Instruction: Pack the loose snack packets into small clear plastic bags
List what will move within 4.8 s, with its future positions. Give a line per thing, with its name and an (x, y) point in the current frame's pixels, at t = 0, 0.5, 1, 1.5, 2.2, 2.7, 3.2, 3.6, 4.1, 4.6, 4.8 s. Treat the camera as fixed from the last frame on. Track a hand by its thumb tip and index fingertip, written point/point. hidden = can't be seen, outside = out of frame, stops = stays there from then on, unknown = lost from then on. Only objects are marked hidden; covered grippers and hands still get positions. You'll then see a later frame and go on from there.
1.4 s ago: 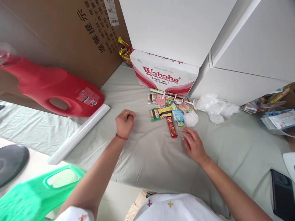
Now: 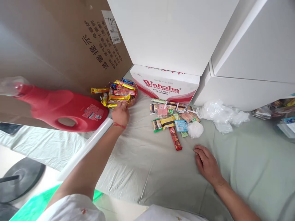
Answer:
pink translucent plastic bowl: (122, 95) (130, 107) (176, 128) (182, 106) (167, 103) (281, 185) outside outside outside outside outside
bunch of assorted snack packets: (118, 92) (125, 104) (160, 120) (173, 110) (166, 112) stops
left hand: (127, 108)/(128, 106) (130, 123)/(128, 120) (144, 148)/(141, 142) (155, 117)/(157, 122) (153, 122)/(154, 120) (178, 138)/(189, 141) (189, 160)/(187, 159) (170, 167)/(171, 166) stops
right hand: (197, 155)/(192, 151) (199, 154)/(193, 152) (199, 154)/(193, 151) (200, 154)/(194, 152) (201, 155)/(195, 154) (269, 212)/(250, 165) outside outside (288, 176)/(285, 174) (284, 158)/(280, 156) (289, 170)/(290, 168)

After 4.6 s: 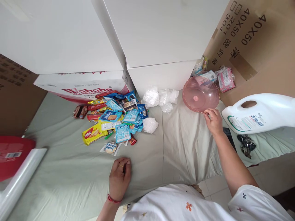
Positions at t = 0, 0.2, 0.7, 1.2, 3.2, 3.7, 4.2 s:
pink translucent plastic bowl: (201, 95) (205, 103) (210, 97) (209, 92) (202, 63) (203, 59) (203, 59)
right hand: (204, 114)/(203, 114) (206, 120)/(208, 119) (209, 111)/(212, 109) (209, 106)/(211, 104) (204, 75)/(203, 76) (199, 71)/(201, 69) (172, 96)/(170, 94)

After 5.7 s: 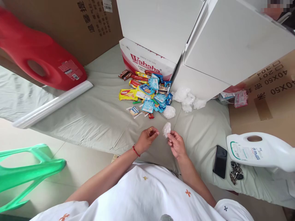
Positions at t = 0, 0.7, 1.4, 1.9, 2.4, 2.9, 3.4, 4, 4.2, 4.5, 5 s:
small clear plastic bag: (167, 130) (165, 134) (163, 132) (159, 133) (168, 133) (160, 132) (163, 129) (162, 128) (161, 126) (161, 127) (167, 135)
left hand: (160, 133)/(158, 135) (165, 135)/(163, 136) (154, 128)/(153, 130) (156, 121)/(154, 123) (154, 123)/(150, 119) (155, 125)/(153, 128) (152, 126)/(148, 124) (161, 122)/(160, 128) (164, 125)/(160, 129) (164, 127)/(161, 130) (165, 133)/(161, 133)
right hand: (168, 134)/(169, 133) (172, 137)/(170, 134) (178, 131)/(177, 133) (171, 135)/(171, 134) (171, 132)/(170, 131) (168, 132)/(168, 133) (170, 125)/(171, 126) (166, 132)/(164, 132) (163, 134)/(161, 133) (165, 135)/(163, 134) (176, 132)/(175, 134)

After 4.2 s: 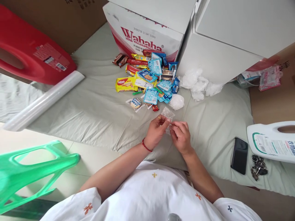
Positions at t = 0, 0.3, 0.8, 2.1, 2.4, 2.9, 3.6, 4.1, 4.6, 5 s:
small clear plastic bag: (167, 118) (168, 121) (176, 130) (171, 127) (173, 127) (173, 125) (166, 134) (171, 136) stops
left hand: (172, 119)/(167, 123) (172, 121)/(168, 125) (174, 129)/(169, 128) (178, 121)/(175, 117) (175, 112)/(171, 114) (174, 111)/(168, 115) (151, 107)/(149, 109) (159, 125)/(162, 126) (173, 124)/(171, 126) (178, 123)/(174, 124)
right hand: (171, 129)/(168, 129) (173, 130)/(171, 129) (187, 126)/(186, 128) (178, 124)/(177, 124) (184, 127)/(182, 126) (186, 132)/(183, 131) (173, 169)/(166, 169) (183, 118)/(181, 121) (176, 122)/(175, 122) (176, 124)/(175, 123)

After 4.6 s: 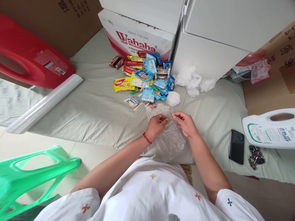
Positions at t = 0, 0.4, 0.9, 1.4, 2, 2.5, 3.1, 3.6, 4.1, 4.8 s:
small clear plastic bag: (168, 132) (168, 128) (170, 124) (163, 114) (169, 113) (167, 113) (158, 127) (169, 130) (170, 129) (166, 132)
left hand: (170, 119)/(168, 121) (174, 117)/(171, 119) (159, 117)/(156, 117) (142, 116)/(139, 116) (158, 109)/(156, 108) (147, 126)/(149, 128) (142, 136)/(143, 141) (144, 133)/(151, 126) (156, 125)/(160, 124) (155, 126)/(155, 114)
right hand: (172, 116)/(172, 117) (173, 117)/(171, 117) (180, 116)/(179, 117) (190, 120)/(190, 121) (186, 118)/(186, 119) (189, 114)/(188, 116) (177, 137)/(172, 131) (191, 141)/(187, 134) (152, 149)/(149, 137) (183, 138)/(187, 126)

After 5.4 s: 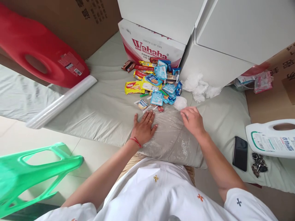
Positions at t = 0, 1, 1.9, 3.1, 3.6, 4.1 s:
pair of blue cracker packets: (169, 89) (170, 125) (167, 129) (164, 132) stops
light blue cracker packet: (157, 98) (157, 98) (157, 98) (155, 102) (155, 102) (164, 129)
right hand: (182, 113)/(178, 113) (170, 120)/(169, 121) (171, 128)/(172, 131) (161, 102)/(158, 102) (155, 108)/(156, 95) (165, 140)/(162, 123)

